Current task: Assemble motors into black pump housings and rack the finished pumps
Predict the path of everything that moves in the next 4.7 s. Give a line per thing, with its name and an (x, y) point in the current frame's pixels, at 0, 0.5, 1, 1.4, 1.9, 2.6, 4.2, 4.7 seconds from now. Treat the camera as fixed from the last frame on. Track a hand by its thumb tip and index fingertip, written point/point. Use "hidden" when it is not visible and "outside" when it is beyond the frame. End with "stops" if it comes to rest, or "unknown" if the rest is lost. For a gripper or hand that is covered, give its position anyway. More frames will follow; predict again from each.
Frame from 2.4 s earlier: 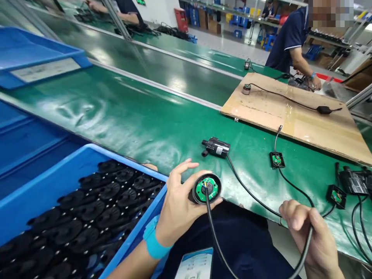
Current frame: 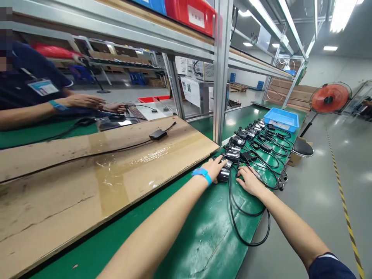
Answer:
left hand: (236, 176)/(235, 165) (147, 171)/(133, 154) unknown
right hand: (238, 178)/(238, 176) (238, 181)/(237, 173) (141, 220)/(133, 214) (61, 222)/(50, 208) outside unknown

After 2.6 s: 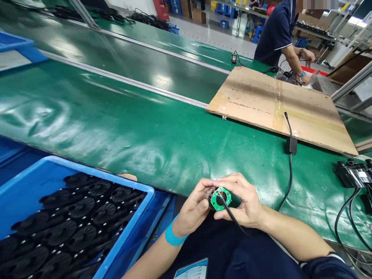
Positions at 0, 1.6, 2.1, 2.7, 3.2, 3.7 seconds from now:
motor with green circuit board and cable: (220, 199) hidden hidden (236, 181) (240, 175) (255, 171)
black pump housing: hidden outside outside outside (194, 133) (215, 154)
black pump housing: hidden hidden hidden outside (177, 154) (181, 141)

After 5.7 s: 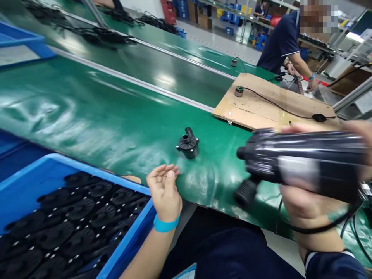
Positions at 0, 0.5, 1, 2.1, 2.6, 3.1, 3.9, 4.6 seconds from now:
black pump housing: (302, 164) (287, 164) (272, 163) (218, 138) stops
black pump housing: (188, 145) (188, 145) (188, 145) (176, 157) (184, 168) (193, 180) (195, 206) (194, 187)
motor with green circuit board and cable: (239, 91) (239, 91) (239, 91) (237, 92) (238, 95) (234, 155) (193, 208) (192, 187)
left hand: (171, 172)/(165, 168) (163, 173)/(158, 171) (163, 173)/(157, 171) (184, 163)/(186, 142) unknown

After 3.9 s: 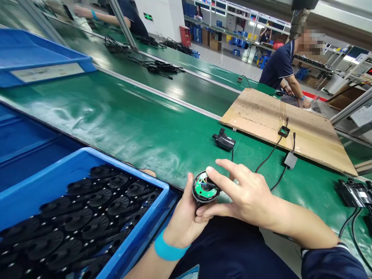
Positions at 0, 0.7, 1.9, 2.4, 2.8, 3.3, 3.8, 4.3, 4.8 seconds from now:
black pump housing: (205, 190) (202, 181) (196, 174) (185, 176) (184, 193) (199, 186) (200, 193) (203, 158) (212, 147)
motor with green circuit board and cable: (206, 186) (198, 178) (189, 172) (187, 170) (189, 188) (208, 178) (207, 178) hidden hidden
right hand: (199, 213)/(207, 170) (198, 194)/(197, 168) (192, 183)/(188, 159) (237, 170)/(237, 164) (243, 180)/(243, 171) (248, 183)/(248, 173) (265, 191)/(264, 179) (289, 180)/(285, 172) (292, 159)/(296, 151)

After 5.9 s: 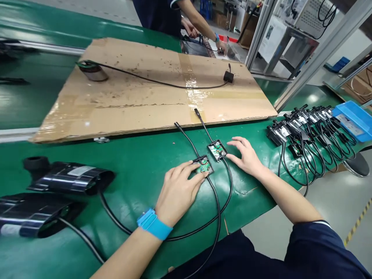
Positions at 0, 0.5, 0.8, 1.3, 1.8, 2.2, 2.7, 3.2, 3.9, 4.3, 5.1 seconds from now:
black pump housing: (73, 177) (73, 177) (73, 177) (73, 177) (172, 134) (191, 144) (263, 134) (263, 134) (263, 134) hidden hidden
black pump housing: (35, 216) (35, 216) (35, 216) (112, 170) (156, 157) (173, 150) (257, 147) (257, 147) (257, 147) (257, 147) hidden
motor with green circuit board and cable: (92, 71) (92, 71) (92, 71) (92, 71) (92, 71) (92, 71) (92, 71) (79, 61) (105, 196) (110, 222) (126, 206)
left hand: (202, 178)/(208, 175) (203, 181)/(208, 174) (61, 221)/outside (128, 180)/(115, 158) (173, 160)/(152, 141) (186, 155)/(177, 136) (257, 156)/(255, 129) (114, 73)/(89, 48) (96, 207)/(109, 174) unknown
right hand: (226, 155)/(225, 148) (222, 166)/(216, 163) (214, 185)/(208, 173) (236, 185)/(238, 182) (253, 190)/(255, 178) (252, 217)/(247, 218) (279, 205)/(279, 201) (236, 170)/(238, 169) (204, 171)/(213, 168) (171, 224)/(162, 199) (115, 224)/(142, 186)

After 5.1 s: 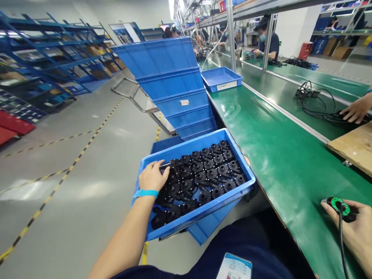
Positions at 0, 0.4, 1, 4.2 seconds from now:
motor with green circuit board and cable: (338, 207) (337, 205) (352, 208) hidden
black pump housing: (164, 169) hidden hidden outside
right hand: (322, 204)/(339, 204) (323, 203)/(338, 202) (344, 206)/(346, 206) (312, 213)/outside

